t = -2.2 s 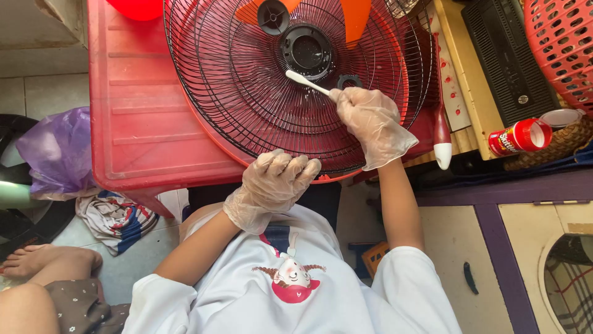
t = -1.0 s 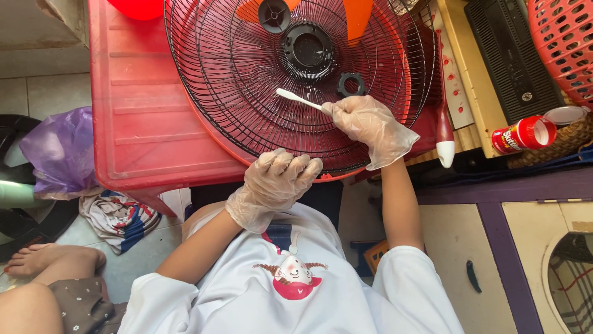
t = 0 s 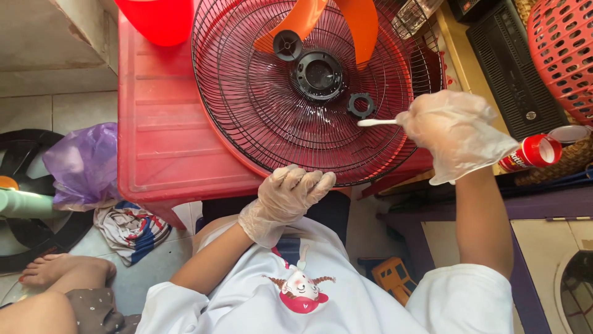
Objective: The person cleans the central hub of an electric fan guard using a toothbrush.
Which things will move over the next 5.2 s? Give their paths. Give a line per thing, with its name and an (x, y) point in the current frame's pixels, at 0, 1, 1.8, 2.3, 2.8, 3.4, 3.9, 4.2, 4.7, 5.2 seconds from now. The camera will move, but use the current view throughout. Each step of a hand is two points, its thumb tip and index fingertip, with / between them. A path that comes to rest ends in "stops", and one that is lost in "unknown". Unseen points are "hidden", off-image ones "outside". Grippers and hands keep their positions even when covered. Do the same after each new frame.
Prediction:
white toothbrush: (385, 122) (308, 110) (321, 98) (292, 85) (310, 134) (268, 73) (295, 80) (287, 104) (310, 135) (344, 138)
left hand: (324, 172)/(331, 169) (326, 178)/(329, 165) (324, 175)/(330, 167) (329, 172)/(326, 170) (329, 174)/(325, 172) (326, 171)/(321, 172) (321, 173)/(321, 170) (324, 171)/(319, 172) stops
right hand: (405, 113)/(424, 127) (334, 113)/(338, 126) (343, 92)/(364, 109) (313, 86)/(324, 102) (334, 130)/(349, 143) (280, 73)/(298, 92) (310, 84)/(324, 102) (307, 108)/(319, 129) (335, 138)/(347, 155) (370, 145)/(381, 156)

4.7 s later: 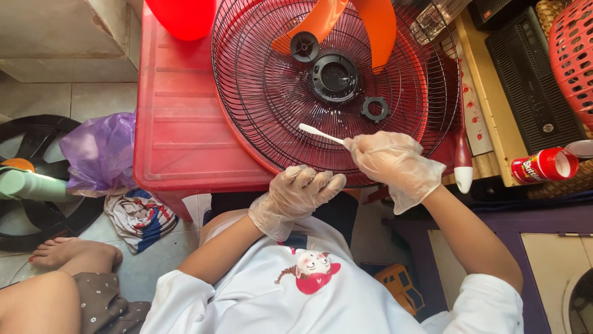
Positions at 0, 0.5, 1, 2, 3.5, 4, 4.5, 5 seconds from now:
white toothbrush: (327, 136) (361, 141) (394, 127) (296, 103) (357, 79) (363, 70) (360, 59) (358, 70)
black wire fan guard: (335, 77) (335, 78) (339, 77) (333, 74) (336, 70) (339, 65) (342, 74) (339, 80)
left hand: (344, 173)/(334, 177) (346, 173)/(334, 177) (337, 175)/(345, 173) (342, 173)/(333, 174) (338, 172)/(333, 168) (332, 169)/(338, 163) (331, 174)/(344, 167) (340, 176)/(353, 167)
right hand: (352, 141)/(364, 159) (387, 151)/(398, 162) (423, 128)/(432, 143) (318, 108)/(333, 124) (378, 71)/(385, 90) (384, 72)/(394, 82) (385, 59)/(387, 75) (385, 64)/(393, 72)

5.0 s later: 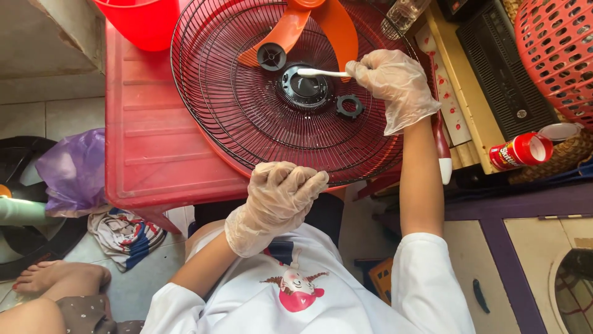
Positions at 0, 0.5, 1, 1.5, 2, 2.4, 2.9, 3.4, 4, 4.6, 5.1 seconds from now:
white toothbrush: (328, 73) (332, 69) (336, 64) (322, 85) (328, 77) (321, 86) (320, 90) (329, 83) (320, 88) (318, 92) (323, 89)
left hand: (316, 181)/(326, 172) (318, 180)/(329, 172) (318, 181)/(328, 170) (318, 182)/(328, 170) (319, 183)/(329, 171) (322, 179)/(327, 174) (306, 187)/(311, 173) (297, 186)/(307, 174) stops
right hand: (352, 66)/(362, 73) (359, 60)/(367, 71) (362, 56)/(370, 70) (344, 77)/(350, 87) (352, 70)/(356, 81) (343, 81)/(346, 88) (341, 91)/(345, 101) (350, 84)/(354, 101) (340, 82)/(350, 107) (341, 91)/(344, 113) (347, 87)/(352, 107)

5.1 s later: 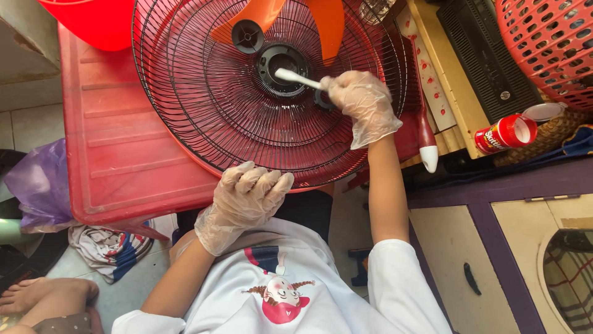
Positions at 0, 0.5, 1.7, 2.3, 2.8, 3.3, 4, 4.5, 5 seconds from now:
white toothbrush: (304, 81) (310, 75) (305, 73) (304, 70) (302, 56) (309, 54) (308, 72) (307, 67) (303, 70)
left hand: (279, 180)/(291, 169) (281, 182)/(292, 169) (284, 191)/(304, 199) (271, 189)/(281, 181) (254, 19)/(250, 25) (237, 46)/(234, 30) (236, 54)/(236, 42) (237, 67)/(231, 61) (243, 73)/(237, 67)
right hand: (328, 77)/(335, 98) (333, 77)/(337, 94) (328, 73)/(332, 93) (323, 61)/(335, 86) (325, 55)/(334, 75) (331, 55)/(338, 76) (324, 65)/(341, 86) (325, 59)/(346, 77) (319, 62)/(343, 80)

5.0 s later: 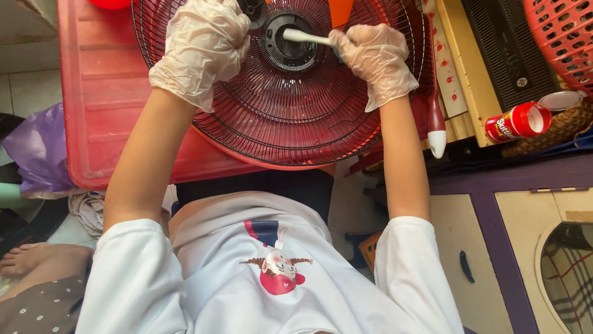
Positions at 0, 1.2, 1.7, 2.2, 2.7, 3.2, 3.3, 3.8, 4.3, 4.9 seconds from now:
white toothbrush: (313, 38) (313, 47) (313, 47) (321, 35) (323, 37) (317, 41) (318, 42) (315, 43) (333, 32) (349, 20)
black wire fan guard: (291, 43) (291, 40) (291, 41) (292, 41) (293, 41) (287, 53) (287, 53) (280, 61) (274, 65) (328, 44)
left hand: (249, 37)/(243, 29) (241, 38)/(235, 30) (251, 46)/(253, 31) (255, 51)/(257, 39) (256, 57)/(259, 39) (293, 92)/(289, 57) (295, 96)/(292, 64) (240, 156)/(271, 133) (257, 125)/(271, 116) (254, 40)/(282, 40)
right hand: (331, 29)/(354, 51) (334, 37)/(345, 49) (335, 36)/(347, 51) (343, 25)/(361, 50) (345, 28)/(359, 47) (337, 33)/(349, 54) (337, 35)/(346, 52) (337, 32)/(350, 43) (357, 10)/(373, 20) (368, 7)/(381, 19)

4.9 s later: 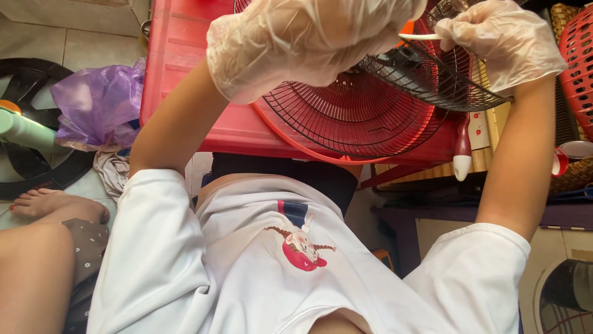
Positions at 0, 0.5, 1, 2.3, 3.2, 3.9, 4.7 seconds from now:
white toothbrush: (419, 37) (405, 36) (397, 58) (381, 47) (383, 50) (378, 54) (371, 58)
black wire fan guard: (400, 51) (399, 47) (372, 63) (373, 54) (362, 47) (359, 48) (367, 45)
left hand: (338, 33)/(363, 39) (371, 16)/(383, 15) (371, 76)/(369, 67) (388, 68)/(364, 70) (354, 16)/(353, 9) (337, 26)/outside (382, 11)/outside
right hand: (440, 29)/(448, 43) (429, 35)/(440, 40) (408, 60)/(420, 76) (401, 41)/(406, 69) (407, 52)/(408, 69) (406, 52)/(405, 70) (401, 55)/(401, 69)

